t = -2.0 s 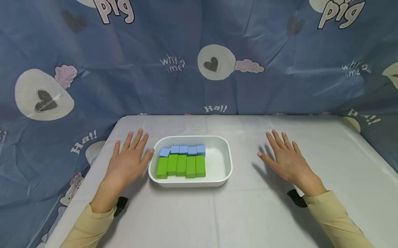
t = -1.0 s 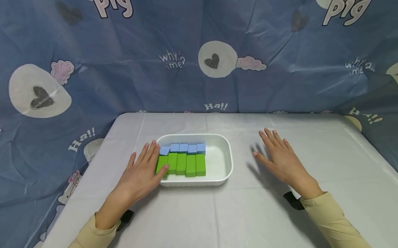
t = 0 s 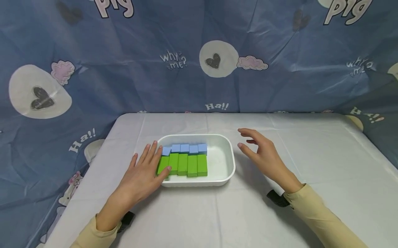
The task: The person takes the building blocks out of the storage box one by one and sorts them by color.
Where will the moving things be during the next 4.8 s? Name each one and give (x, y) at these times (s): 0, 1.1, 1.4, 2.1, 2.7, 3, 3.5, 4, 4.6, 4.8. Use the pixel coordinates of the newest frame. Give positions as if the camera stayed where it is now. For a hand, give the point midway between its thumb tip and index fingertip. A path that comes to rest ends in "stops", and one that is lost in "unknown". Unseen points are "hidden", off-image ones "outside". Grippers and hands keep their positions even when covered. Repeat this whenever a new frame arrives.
right hand: (234, 138) (200, 146) (199, 147) (198, 150) (196, 152) (196, 152) (196, 148) (197, 143) stops

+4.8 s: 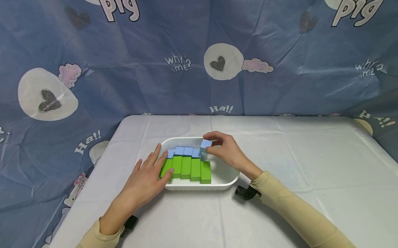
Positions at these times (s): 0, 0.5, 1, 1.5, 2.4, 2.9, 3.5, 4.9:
light blue cube block: (206, 145) (207, 144) (216, 140) (230, 137) (248, 144) (247, 151) (249, 152) hidden
right hand: (200, 143) (202, 142) (212, 139) (226, 135) (244, 141) (243, 149) (246, 151) (219, 142)

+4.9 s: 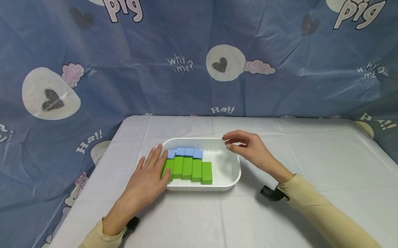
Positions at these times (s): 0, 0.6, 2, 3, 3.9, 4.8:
light blue cube block: (198, 154) (198, 154) (199, 158) (198, 156) (198, 150) (219, 138)
right hand: (221, 142) (203, 150) (196, 158) (195, 154) (196, 148) (217, 137)

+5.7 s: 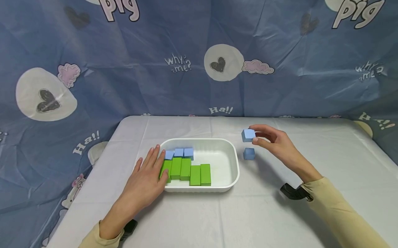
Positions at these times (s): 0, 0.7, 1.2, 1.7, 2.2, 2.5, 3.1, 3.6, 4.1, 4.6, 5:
light blue cube block: (248, 135) (264, 141) (265, 151) (264, 154) stops
right hand: (247, 134) (262, 140) (263, 149) (263, 151) (263, 152) (265, 150) (262, 141) (241, 139) (217, 146) (202, 148) (195, 150)

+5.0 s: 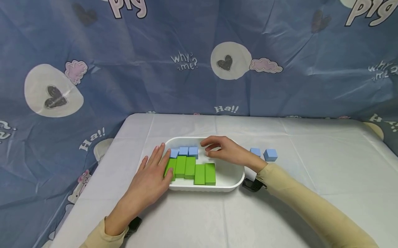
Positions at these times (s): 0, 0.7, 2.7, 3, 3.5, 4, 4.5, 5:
light blue cube block: (193, 152) (193, 152) (198, 157) (198, 155) (198, 151) (208, 148) (224, 143) (240, 143)
right hand: (200, 149) (195, 153) (197, 155) (197, 153) (197, 150) (206, 147) (224, 142) (241, 142)

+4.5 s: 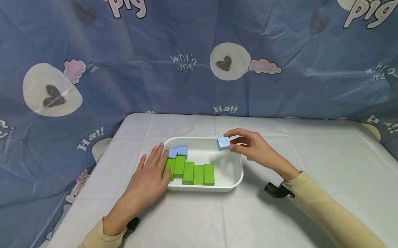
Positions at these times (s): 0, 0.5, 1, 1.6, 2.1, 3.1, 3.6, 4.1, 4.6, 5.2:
light blue cube block: (223, 143) (239, 143) (253, 144) (272, 144) (285, 149) (285, 156) (285, 156) (285, 156) (285, 156) hidden
right hand: (223, 143) (239, 142) (254, 141) (272, 143) (284, 148) (285, 153) (291, 147) (282, 138) (262, 130) (228, 128)

